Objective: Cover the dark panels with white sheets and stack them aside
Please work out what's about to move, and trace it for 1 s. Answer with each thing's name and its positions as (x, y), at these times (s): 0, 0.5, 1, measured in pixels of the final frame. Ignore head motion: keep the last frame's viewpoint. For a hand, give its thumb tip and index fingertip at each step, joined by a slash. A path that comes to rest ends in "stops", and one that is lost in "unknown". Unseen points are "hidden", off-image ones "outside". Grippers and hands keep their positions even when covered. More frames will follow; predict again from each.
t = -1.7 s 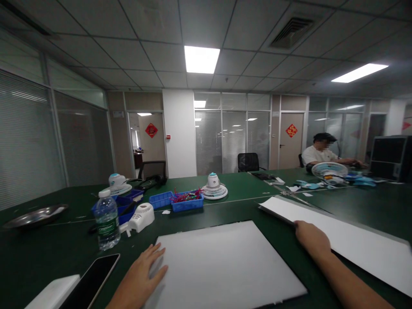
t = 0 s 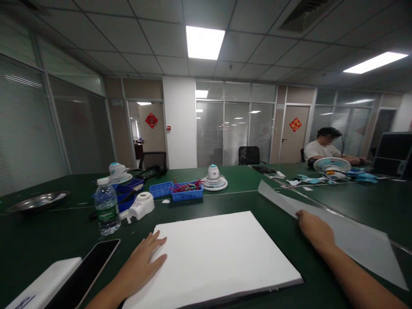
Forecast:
thin translucent sheet: (335, 230) (232, 240) (207, 257)
left hand: (164, 254)/(166, 239) (162, 246)/(164, 237) (155, 257)/(163, 234)
right hand: (299, 215)/(298, 218) (236, 266)/(241, 270) (245, 245)/(238, 241)

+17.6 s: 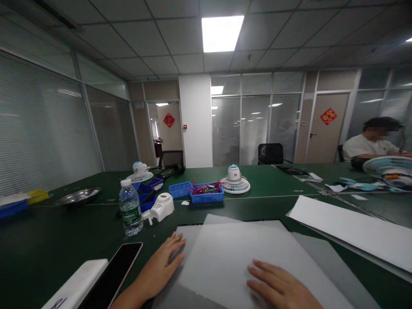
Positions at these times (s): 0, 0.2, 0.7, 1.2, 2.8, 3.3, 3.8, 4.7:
white sheet: (351, 228) (351, 228) (351, 228) (407, 249) (241, 262) stops
thin translucent sheet: hidden hidden hidden hidden (385, 247) (394, 252) (337, 255) (239, 260)
frosted grey film sheets: (257, 266) (250, 268) (237, 272) (244, 269) hidden hidden hidden hidden
left hand: (185, 253)/(187, 240) (185, 255)/(187, 240) (186, 257)/(189, 242) (187, 255)/(190, 244) (183, 255)/(187, 242) (181, 255)/(187, 246) (184, 254)/(187, 243) (177, 261)/(185, 243)
right hand: (261, 299)/(253, 277) (271, 284)/(267, 281) (293, 252)/(283, 240) (340, 234)/(335, 234) (310, 238)/(304, 222) (335, 237)/(332, 240) unknown

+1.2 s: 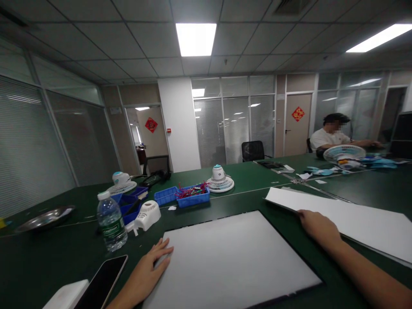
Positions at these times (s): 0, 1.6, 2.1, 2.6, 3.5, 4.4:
white sheet: (341, 218) (225, 255) stops
thin translucent sheet: hidden (327, 219) (332, 222) (294, 232) (219, 253) (213, 262)
left hand: (171, 258)/(175, 247) (168, 259)/(172, 246) (166, 260)/(172, 250) (169, 257)/(172, 247) (163, 266)/(170, 248) (160, 274)/(169, 249)
right hand: (301, 215)/(299, 216) (278, 222)/(273, 210) (297, 218)/(296, 221) unknown

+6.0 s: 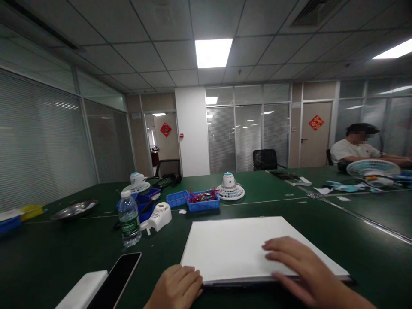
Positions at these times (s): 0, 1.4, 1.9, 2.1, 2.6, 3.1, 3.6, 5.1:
white sheet: (248, 247) hidden (365, 242) stops
dark glossy panel: (251, 282) hidden (299, 277) (275, 280) (233, 285) (240, 283) stops
grey translucent sheet: hidden hidden (346, 258) (346, 258) (346, 258) (346, 258) (353, 253) (237, 277)

